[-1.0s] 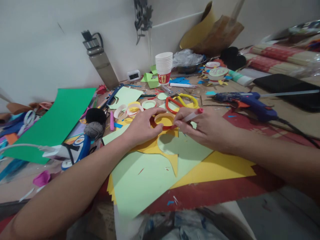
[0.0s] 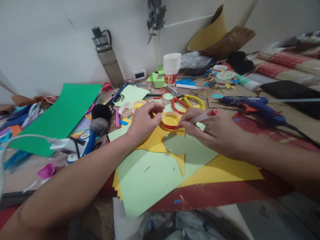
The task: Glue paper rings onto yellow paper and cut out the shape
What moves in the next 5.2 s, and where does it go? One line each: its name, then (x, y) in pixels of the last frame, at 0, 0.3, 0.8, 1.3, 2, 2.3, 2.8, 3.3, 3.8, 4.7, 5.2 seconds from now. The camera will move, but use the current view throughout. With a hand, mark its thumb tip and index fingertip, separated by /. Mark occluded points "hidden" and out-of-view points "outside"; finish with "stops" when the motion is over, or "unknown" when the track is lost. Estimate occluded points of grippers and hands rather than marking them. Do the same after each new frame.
red and white pen: (199, 119) (189, 117) (195, 108) (201, 107) (196, 105) (209, 130) (202, 110) (204, 99) (207, 100) (191, 113) (190, 115)
red paper ring: (171, 121) (169, 122) (170, 122) (170, 121) (170, 122) (169, 121) (164, 121) stops
left hand: (159, 115)/(164, 110) (162, 115)/(166, 114) (164, 118)/(170, 120) (165, 121)/(164, 123) (164, 118)/(166, 118) (157, 116)/(163, 115) (151, 117)/(153, 117) (167, 123)/(173, 111) (167, 124)/(170, 110) stops
right hand: (182, 123)/(180, 128) (173, 121)/(171, 125) (180, 110)/(186, 125) (186, 107)/(190, 120) (186, 102)/(184, 108) (188, 125)/(182, 128) (187, 112)/(183, 117) (188, 99)/(187, 106) (192, 101)/(191, 114) (177, 117)/(180, 127) (175, 119)/(175, 126)

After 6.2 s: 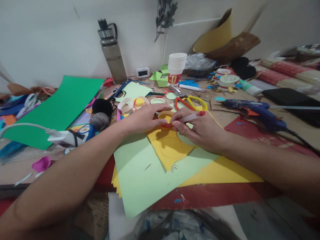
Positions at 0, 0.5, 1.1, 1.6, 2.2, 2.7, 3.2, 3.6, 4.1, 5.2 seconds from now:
red and white pen: (188, 119) (190, 118) (202, 111) (217, 97) (209, 130) hidden hidden hidden hidden hidden
red paper ring: (167, 119) (168, 119) (168, 119) (165, 107) (164, 104) (146, 85) (129, 79) (128, 78) (122, 79) (164, 119)
left hand: (167, 122)/(175, 110) (167, 122)/(174, 110) (168, 122)/(173, 108) (168, 113)/(169, 95) (168, 107)/(165, 90) (141, 84)/(139, 72) (118, 73)/(123, 69) (118, 73)/(122, 70) (109, 72)/(118, 73) (168, 125)/(169, 106)
right hand: (173, 121)/(171, 127) (176, 120)/(175, 126) (189, 111)/(189, 122) (203, 93)/(203, 112) (186, 111)/(194, 115) (195, 99)/(198, 108) (185, 117)/(190, 123) (184, 117)/(188, 121) (185, 116)/(189, 120) unknown

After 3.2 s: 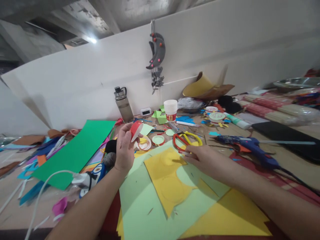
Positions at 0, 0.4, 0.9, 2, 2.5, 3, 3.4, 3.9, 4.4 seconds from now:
red paper ring: (136, 131) (136, 130) (132, 130) (167, 158) (165, 153) (162, 146) (164, 148) (150, 130) (147, 133)
left hand: (129, 131)/(133, 125) (129, 131)/(132, 125) (123, 129)/(129, 126) (170, 164)/(169, 146) (168, 160)/(165, 141) (164, 153)/(160, 136) (165, 156)/(163, 136) (146, 136)/(143, 123) (144, 136)/(143, 123)

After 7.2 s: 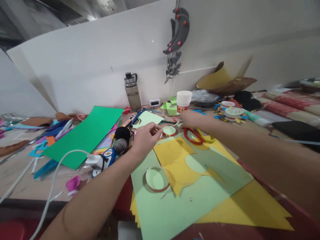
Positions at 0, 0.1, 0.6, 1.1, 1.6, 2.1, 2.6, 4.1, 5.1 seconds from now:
red and white pen: hidden hidden (189, 109) (168, 139) (179, 132) (183, 130) (185, 131) (177, 134) (178, 134)
small light green paper circle: (180, 125) (180, 125) (183, 117) (161, 150) (162, 153) (166, 153) stops
left hand: (162, 130)/(162, 132) (162, 131)/(162, 133) (162, 131)/(162, 132) (158, 126)/(158, 128) (161, 146)/(162, 146) (164, 158)/(164, 152) (162, 147)/(165, 148) (159, 158)/(168, 161) (159, 156)/(167, 159)
right hand: (182, 127)/(182, 125) (182, 127)/(181, 126) (189, 113)/(186, 116) (167, 144)/(166, 145) (174, 137)/(178, 141) (176, 133)/(183, 139) (182, 116)/(179, 131) (172, 134)/(174, 144) (173, 135)/(173, 144)

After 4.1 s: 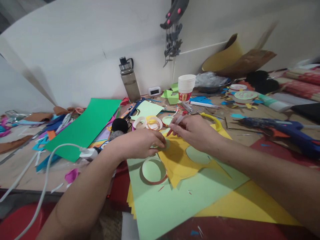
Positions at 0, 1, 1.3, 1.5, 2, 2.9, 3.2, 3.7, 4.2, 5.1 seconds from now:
left hand: (156, 150)/(166, 153) (156, 147)/(165, 150) (156, 147)/(165, 151) (157, 148)/(165, 153) (157, 147)/(165, 153) (150, 142)/(164, 149) (151, 144)/(164, 150) (155, 147)/(164, 153) stops

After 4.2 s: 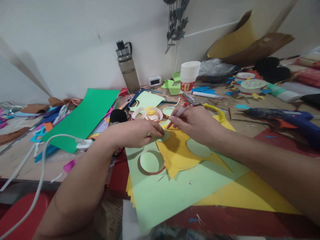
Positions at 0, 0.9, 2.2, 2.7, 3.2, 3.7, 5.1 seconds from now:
red and white pen: (178, 115) (177, 115) (177, 120) (177, 122) (175, 126) (172, 128) (180, 120)
left hand: (153, 136)/(164, 142) (153, 137)/(164, 142) (152, 140)/(167, 141) (150, 140)/(166, 139) (148, 139)/(166, 141) (144, 135)/(162, 144) (145, 136)/(166, 139)
right hand: (171, 117)/(173, 127) (171, 116)/(173, 127) (170, 122)/(178, 134) (170, 125)/(180, 136) (167, 129)/(172, 139) (163, 132)/(169, 143) (169, 124)/(175, 135)

